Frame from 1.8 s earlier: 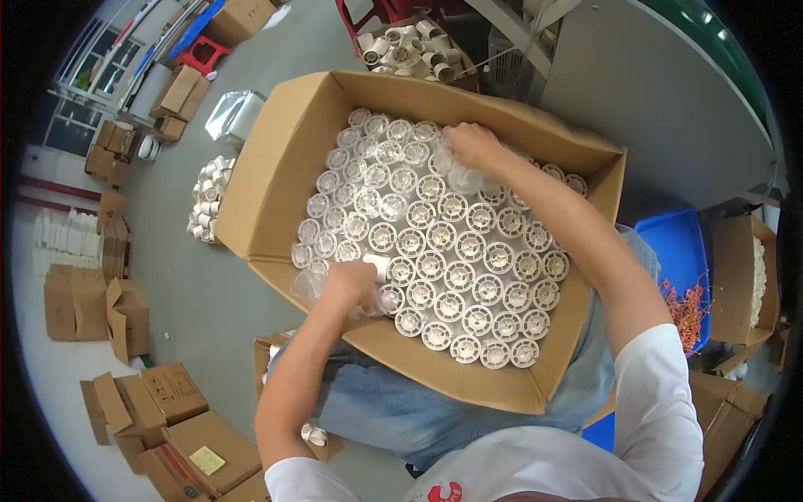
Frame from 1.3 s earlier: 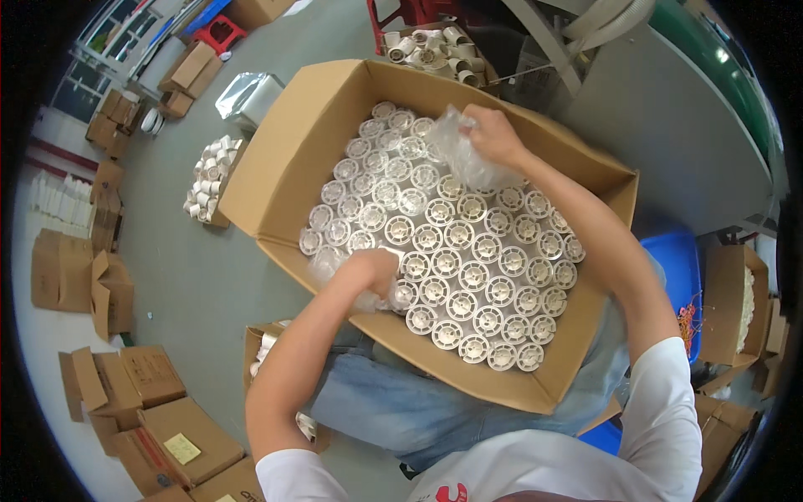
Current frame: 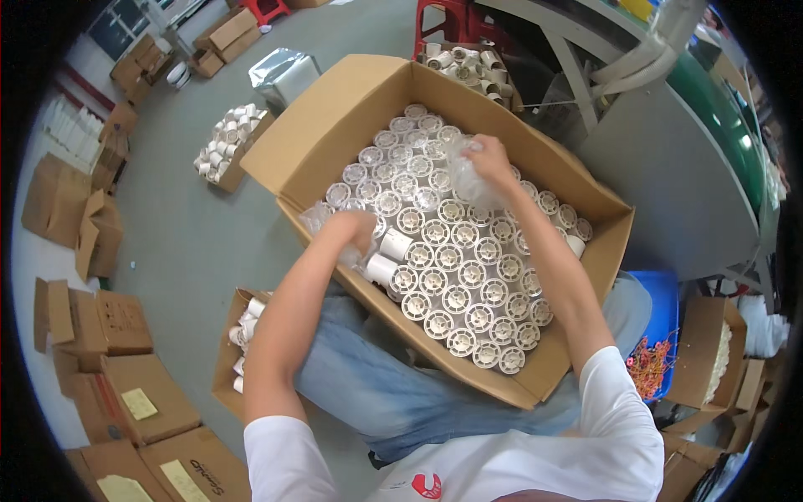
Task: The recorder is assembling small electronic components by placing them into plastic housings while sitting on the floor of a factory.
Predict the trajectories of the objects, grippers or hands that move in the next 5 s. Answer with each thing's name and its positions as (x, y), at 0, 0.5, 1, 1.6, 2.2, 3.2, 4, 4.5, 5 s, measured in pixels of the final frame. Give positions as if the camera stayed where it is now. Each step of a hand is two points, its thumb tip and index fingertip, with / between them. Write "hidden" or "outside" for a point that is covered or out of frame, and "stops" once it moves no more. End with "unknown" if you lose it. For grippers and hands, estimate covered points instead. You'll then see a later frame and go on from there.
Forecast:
bunch of crumpled clear plastic bags: (470, 179) (463, 187) (456, 163) (471, 168) (464, 156) (459, 140) (460, 139) (447, 175) (439, 162)
bunch of crumpled clear plastic bags: (330, 230) (340, 229) (357, 213) (388, 208) (351, 210) (381, 215) (373, 209) (341, 206) (346, 206)
left hand: (354, 259)/(354, 243) (369, 206)/(370, 197) (412, 208)/(415, 199) (430, 206)/(431, 197) (381, 184)/(374, 167) (400, 203)/(401, 189) (392, 189)/(393, 175) (378, 222)/(379, 203) (383, 230)/(390, 215)
right hand: (456, 153)/(463, 147) (453, 166)/(453, 156) (455, 136)/(462, 127) (467, 149)/(476, 142) (459, 125)/(461, 112) (450, 114)/(450, 107) (441, 116)/(442, 107) (435, 153)/(436, 143) (427, 132)/(432, 122)

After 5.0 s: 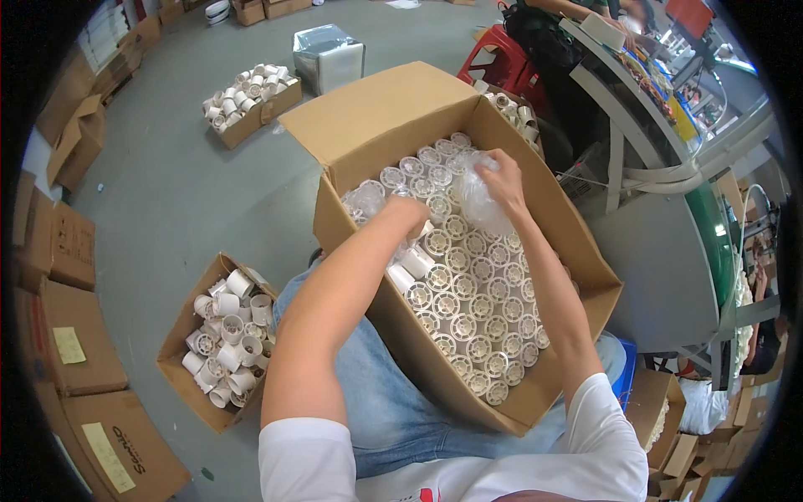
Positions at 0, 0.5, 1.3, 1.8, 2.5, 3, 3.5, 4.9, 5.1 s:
bunch of crumpled clear plastic bags: (481, 197) (458, 228) (408, 265) (409, 239) (414, 222) (414, 246) (412, 245) (442, 217) (438, 222)
bunch of crumpled clear plastic bags: (373, 205) (389, 230) (375, 188) (341, 185) (336, 187) (366, 203) (366, 193) (368, 186) (359, 187)
left hand: (403, 241)/(412, 228) (416, 237)/(413, 221) (394, 147)/(395, 143) (362, 204)/(365, 195) (364, 205)/(364, 196) (377, 192)/(375, 181) (389, 167)/(386, 157) (410, 173)/(413, 164) (394, 189)/(397, 180)
right hand: (481, 166)/(488, 158) (444, 208)/(448, 198) (382, 245)/(376, 228) (396, 210)/(398, 202) (412, 188)/(416, 183) (392, 226)/(389, 206) (391, 227)/(391, 217) (433, 192)/(435, 175) (427, 200)/(430, 185)

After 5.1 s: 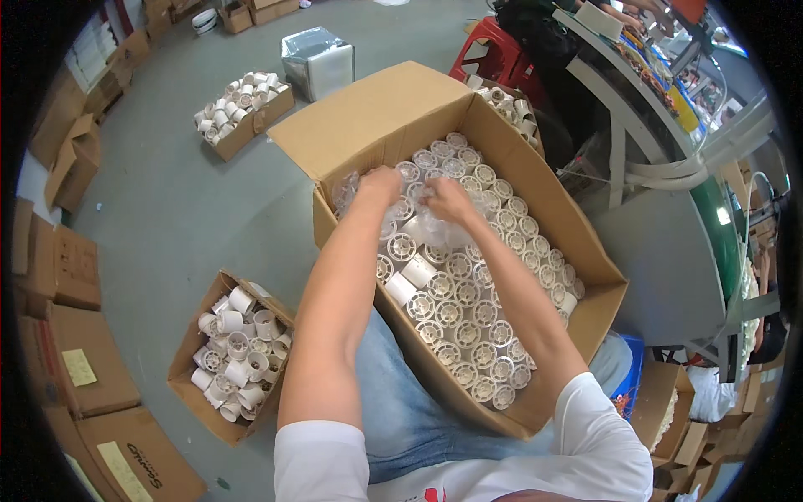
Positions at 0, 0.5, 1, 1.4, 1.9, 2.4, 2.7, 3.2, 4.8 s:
bunch of crumpled clear plastic bags: (439, 226) (482, 192) (462, 191) (464, 195) (457, 216) (484, 184) (472, 194) (497, 165) (498, 201)
bunch of crumpled clear plastic bags: (356, 195) (367, 183) (371, 182) (366, 192) (413, 214) (385, 249) (379, 243) (392, 219) (375, 208)
left hand: (392, 194)/(395, 185) (411, 180)/(411, 168) (428, 161)/(421, 145) (408, 182)/(408, 176) (437, 141)/(434, 131) (424, 284)/(410, 249) (401, 306)/(404, 285) (429, 235)/(435, 230) (412, 221)/(420, 210)
right hand: (427, 203)/(429, 187) (469, 164)/(469, 150) (465, 172)/(465, 165) (487, 169)/(484, 124) (448, 187)/(449, 179) (478, 156)/(481, 154) (461, 166)/(463, 151) (492, 137)/(495, 132) (489, 160)/(491, 161)

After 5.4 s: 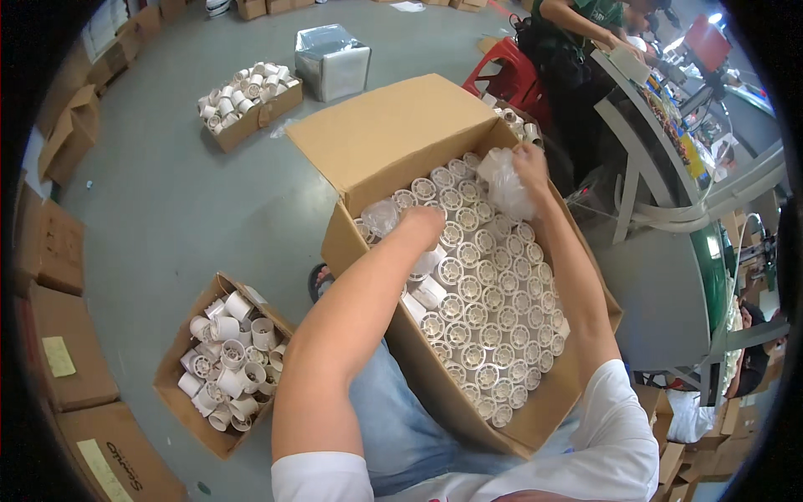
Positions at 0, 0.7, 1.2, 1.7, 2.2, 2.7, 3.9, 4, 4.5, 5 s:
bunch of crumpled clear plastic bags: (506, 184) (504, 176) (493, 195) (488, 164) (477, 196) (469, 203) (539, 215) (552, 233) (566, 302) (561, 287)
bunch of crumpled clear plastic bags: (385, 221) (381, 221) (392, 222) (386, 222) (387, 222) (389, 219) (382, 220) (385, 218) (509, 224) hidden
left hand: (424, 241)/(431, 229) (423, 241)/(429, 231) (426, 245)/(433, 232) (425, 241)/(432, 228) (428, 241)/(434, 230) (426, 242)/(432, 230) (423, 239)/(429, 229) (426, 237)/(433, 228) (519, 202)/(528, 199) (586, 236)/(583, 238)
right hand: (509, 159)/(511, 157) (512, 141)/(515, 135) (482, 169)/(486, 161) (507, 131)/(508, 127) (477, 166)/(476, 161) (455, 177)/(451, 167) (540, 179)/(540, 178) (551, 193)/(552, 194) (571, 268)/(567, 238) (562, 260)/(558, 240)

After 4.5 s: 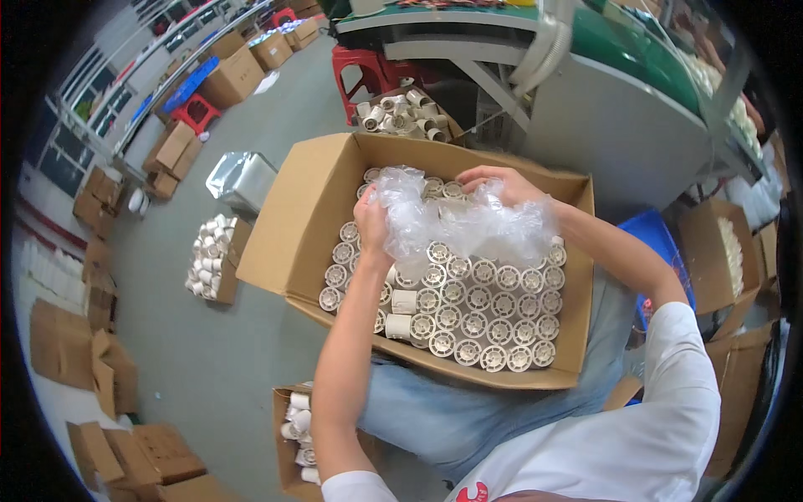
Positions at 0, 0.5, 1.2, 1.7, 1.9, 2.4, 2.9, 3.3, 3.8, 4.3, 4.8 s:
bunch of crumpled clear plastic bags: (504, 228) (490, 220) (512, 188) (430, 218) (431, 198) (480, 176) (432, 199) (438, 204) (443, 188) (438, 187) (434, 253)
left hand: (395, 192)/(402, 181) (455, 171)/(469, 166) (520, 216)/(497, 194) (443, 185)/(457, 176) (451, 186)/(447, 171) (507, 183)/(485, 168) (431, 178)/(459, 180) (415, 177)/(465, 166) (432, 178)/(481, 163) (442, 173)/(468, 160) (401, 195)/(449, 170)
right hand: (478, 201)/(462, 176) (472, 199)/(460, 183) (516, 158)/(512, 161) (442, 237)/(451, 228) (451, 211)/(462, 168) (481, 184)/(469, 181) (424, 224)/(424, 189) (444, 210)/(438, 189) (429, 203)/(429, 206) (417, 184)/(440, 171) (427, 265)/(430, 245)

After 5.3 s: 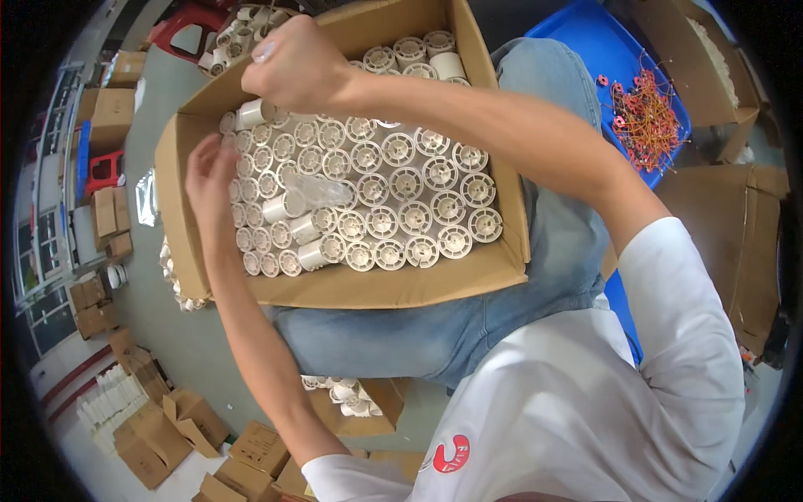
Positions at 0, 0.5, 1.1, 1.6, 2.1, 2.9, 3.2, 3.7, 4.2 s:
bunch of crumpled clear plastic bags: (266, 53) (290, 93) (298, 167) (299, 115) (296, 114) (259, 101) (239, 105) (248, 82) (288, 147)
small clear plastic bag: (320, 191) (291, 179) (212, 131) (217, 109) (222, 121) (217, 102) (201, 111) (228, 84) hidden
left hand: (231, 158)/(222, 139) (271, 179)/(270, 176) (229, 135)/(225, 137) (275, 122)/(272, 118) (311, 126)/(292, 123) (292, 124)/(279, 125) (276, 126)/(259, 134) (312, 131)/(293, 111) (322, 141)/(296, 131)
right hand: (257, 79)/(273, 79) (249, 80)/(274, 83) (254, 152)/(249, 162) (265, 101)/(250, 110) (262, 90)/(257, 120) (264, 96)/(249, 92) (256, 98)/(237, 96) (254, 87)/(250, 69) (281, 147)/(269, 119)

